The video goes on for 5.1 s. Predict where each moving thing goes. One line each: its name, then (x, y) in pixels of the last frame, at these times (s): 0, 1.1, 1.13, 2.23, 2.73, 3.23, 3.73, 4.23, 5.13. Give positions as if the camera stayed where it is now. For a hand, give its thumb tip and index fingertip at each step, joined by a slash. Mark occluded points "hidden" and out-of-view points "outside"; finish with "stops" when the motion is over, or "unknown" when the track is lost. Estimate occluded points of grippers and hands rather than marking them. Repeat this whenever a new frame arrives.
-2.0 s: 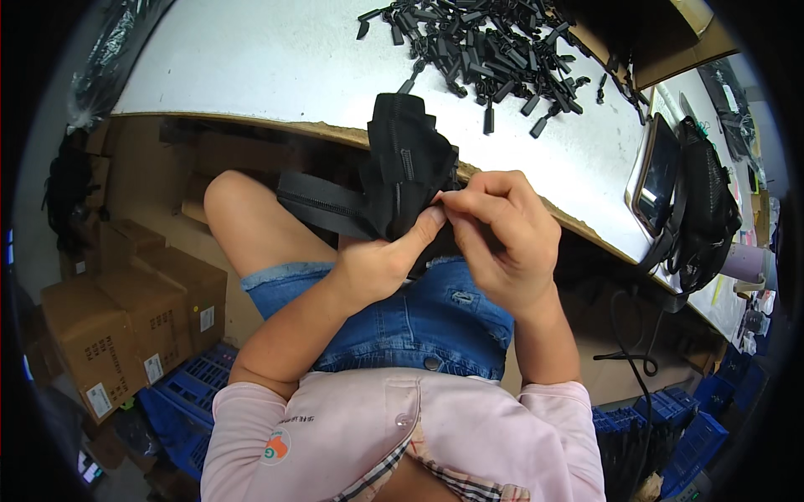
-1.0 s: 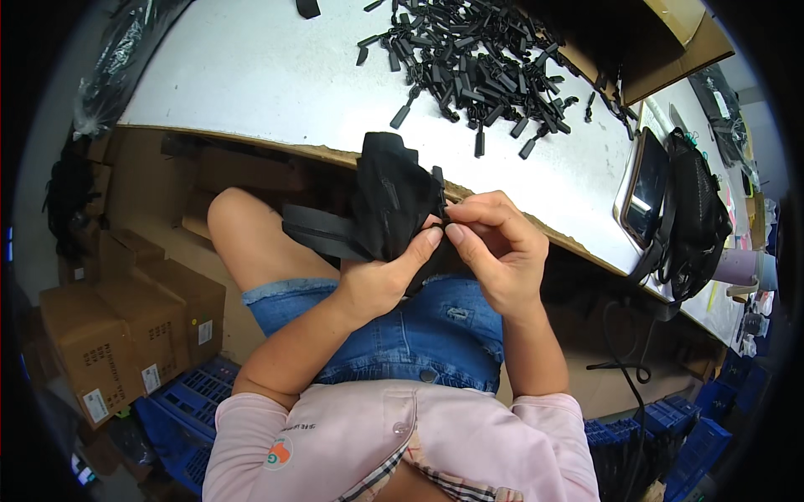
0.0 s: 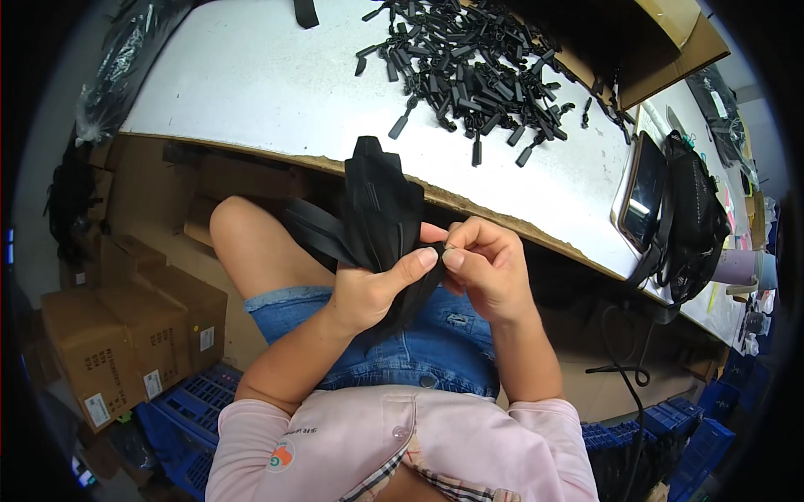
bundle of black zipper tapes: (381, 220) (379, 215) (379, 218) (365, 263) (357, 206) (386, 210) (358, 209) (375, 209) (376, 214)
black zipper slider with pull tab: (445, 119) (445, 119) (445, 119) (445, 119) (442, 128) (429, 215) (414, 204) (428, 207) (425, 203)
left hand: (428, 252)/(434, 230) (423, 251)/(422, 244) (422, 249)/(421, 243) (411, 247)/(410, 236) (403, 221)/(403, 210) (423, 236)/(418, 218) (415, 238)/(414, 213) (419, 242)/(426, 218) (421, 242)/(428, 221)
right hand: (449, 253)/(452, 255) (433, 257)/(443, 248) (429, 264)/(439, 256) (425, 240)/(420, 247) (458, 161)/(459, 153) (441, 231)/(448, 224) (432, 238)/(435, 231) (440, 238)/(442, 240) (434, 246)/(435, 246)

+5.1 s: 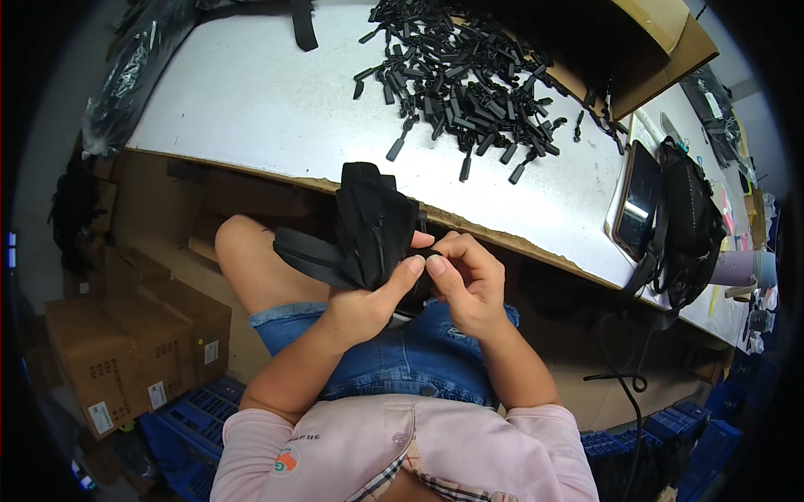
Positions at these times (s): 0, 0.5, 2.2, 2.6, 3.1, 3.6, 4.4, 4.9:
bundle of black zipper tapes: (376, 233) (372, 235) (363, 215) (381, 223) (397, 229) (367, 228) (377, 229) (378, 225)
black zipper slider with pull tab: (484, 144) (484, 144) (471, 142) (424, 225) (429, 246) (430, 234) hidden hidden
left hand: (418, 260)/(425, 240) (412, 258)/(416, 250) (406, 239)/(398, 218) (422, 251)/(415, 229) (424, 260)/(426, 241) (417, 254)/(415, 228) (422, 258)/(427, 232) (415, 250)/(416, 243)
right hand: (431, 263)/(432, 263) (420, 274)/(432, 264) (474, 161)/(481, 153) (444, 251)/(445, 240) (451, 254)/(440, 241) (431, 254)/(436, 245) (434, 259)/(434, 260) (429, 266)/(433, 259)

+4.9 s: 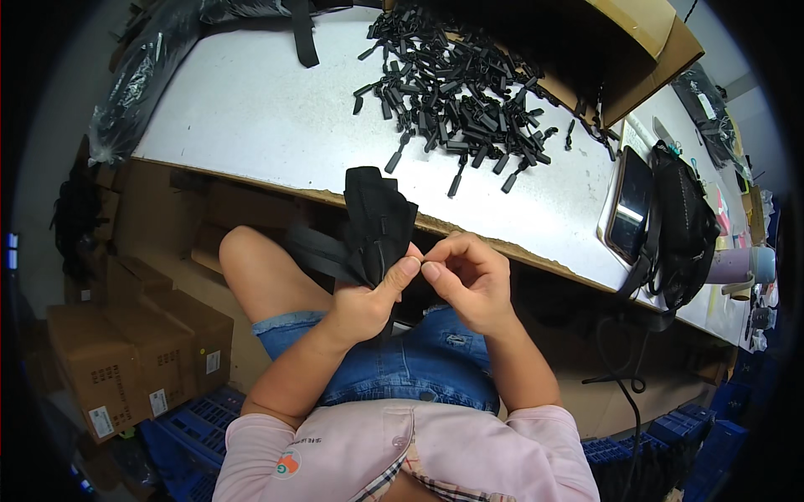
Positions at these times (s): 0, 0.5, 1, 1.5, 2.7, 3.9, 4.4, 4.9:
bundle of black zipper tapes: (378, 233) (397, 233) (371, 261) (374, 228) (378, 237) (376, 251) (382, 245) (390, 243)
black zipper slider with pull tab: hidden hidden hidden (497, 158) (427, 224) (441, 240) (438, 242) hidden
left hand: (413, 257)/(414, 251) (422, 280)/(419, 251) (422, 271)/(421, 261) (409, 253)/(413, 244) (425, 265)/(421, 242) (426, 270)/(427, 243) (432, 276)/(435, 256) (427, 276)/(434, 254)
right hand: (426, 272)/(430, 266) (421, 264)/(422, 249) (437, 264)/(430, 270) (501, 169)/(507, 164) (440, 262)/(443, 253) (439, 270)/(444, 262) (445, 271)/(448, 273) (447, 276)/(446, 274)

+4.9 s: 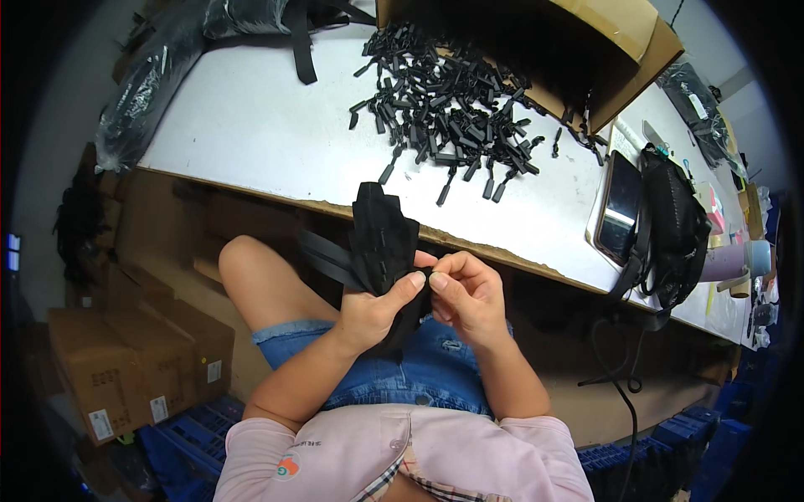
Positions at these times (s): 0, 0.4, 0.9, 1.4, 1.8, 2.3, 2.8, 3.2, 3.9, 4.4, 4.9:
bundle of black zipper tapes: (382, 248) (384, 249) (380, 247) (384, 234) (407, 226) (412, 226) (407, 219) (406, 218) (391, 257) (401, 220) (403, 223)
black zipper slider with pull tab: hidden hidden hidden hidden hidden hidden hidden (483, 196) (483, 196) (497, 194) (443, 209)
left hand: (417, 278)/(423, 257) (427, 282)/(429, 263) (418, 275)/(418, 256) (417, 247)/(421, 246) (420, 271)/(422, 244) (428, 267)/(431, 259) (434, 254)/(437, 258) (435, 257)/(439, 248) (446, 260)/(441, 250) (434, 251)/(430, 238) (442, 253)/(443, 242)
right hand: (436, 278)/(435, 277) (440, 282)/(440, 282) (428, 277)/(426, 279) (420, 287)/(431, 280) (406, 270)/(417, 249) (429, 253)/(435, 248) (467, 225)/(486, 181) (447, 249)/(457, 239) (454, 250)/(452, 249) (505, 190)/(506, 184) (458, 241)/(462, 230)

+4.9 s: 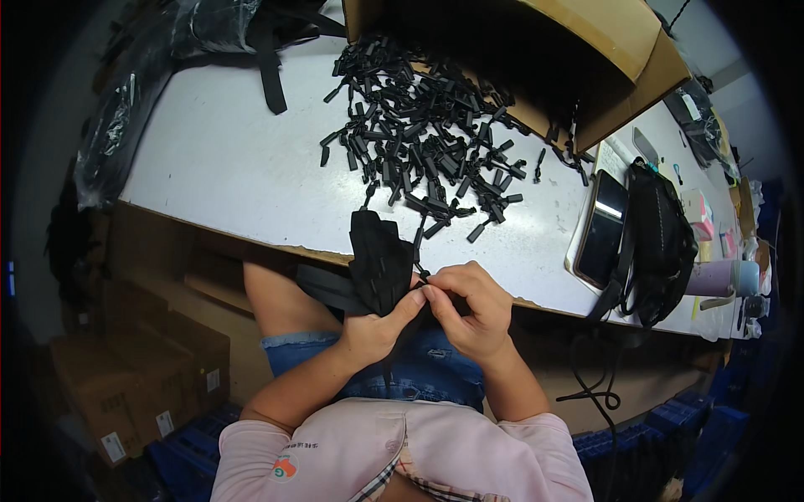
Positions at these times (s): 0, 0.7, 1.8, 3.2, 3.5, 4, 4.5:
bundle of black zipper tapes: (381, 267) (362, 268) (373, 281) (386, 266) (369, 268) (368, 280) (374, 272)
black zipper slider with pull tab: (418, 259) (422, 282) (429, 281) hidden hidden hidden hidden
black zipper slider with pull tab: (464, 212) (464, 212) (464, 212) (464, 212) (464, 212) (464, 212) (427, 262)
left hand: (419, 296)/(420, 284) (408, 299)/(411, 277) (416, 313)/(418, 298) (400, 300)/(405, 280) (404, 311)/(404, 288) (410, 302)/(410, 289) (412, 297)/(408, 284)
right hand: (433, 286)/(437, 279) (424, 297)/(426, 292) (426, 305)/(430, 298) (402, 313)/(401, 289) (417, 307)/(423, 304) (426, 289)/(426, 278) (438, 278)/(441, 271)

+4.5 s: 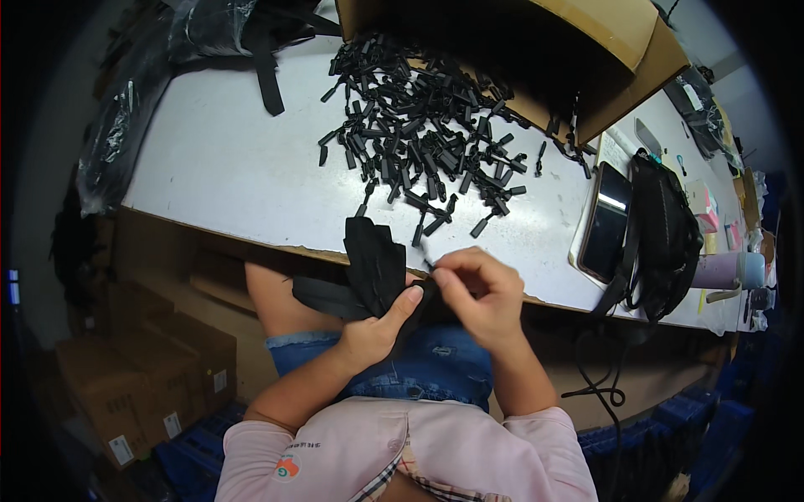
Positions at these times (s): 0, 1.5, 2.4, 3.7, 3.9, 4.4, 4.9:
bundle of black zipper tapes: (376, 270) (372, 269) (380, 285) (359, 321) (365, 313) (368, 277) (386, 279)
left hand: (414, 294)/(410, 281) (412, 295)/(419, 275) (414, 316)/(414, 306) (412, 327)/(412, 323) (414, 326)/(412, 324) (399, 301)/(405, 301) (413, 319)/(411, 298)
right hand: (440, 275)/(442, 268) (425, 295)/(426, 291) (425, 313)/(430, 295) (423, 331)/(428, 318) (420, 333)/(424, 319) (399, 353)/(401, 339) (405, 318)/(414, 310)

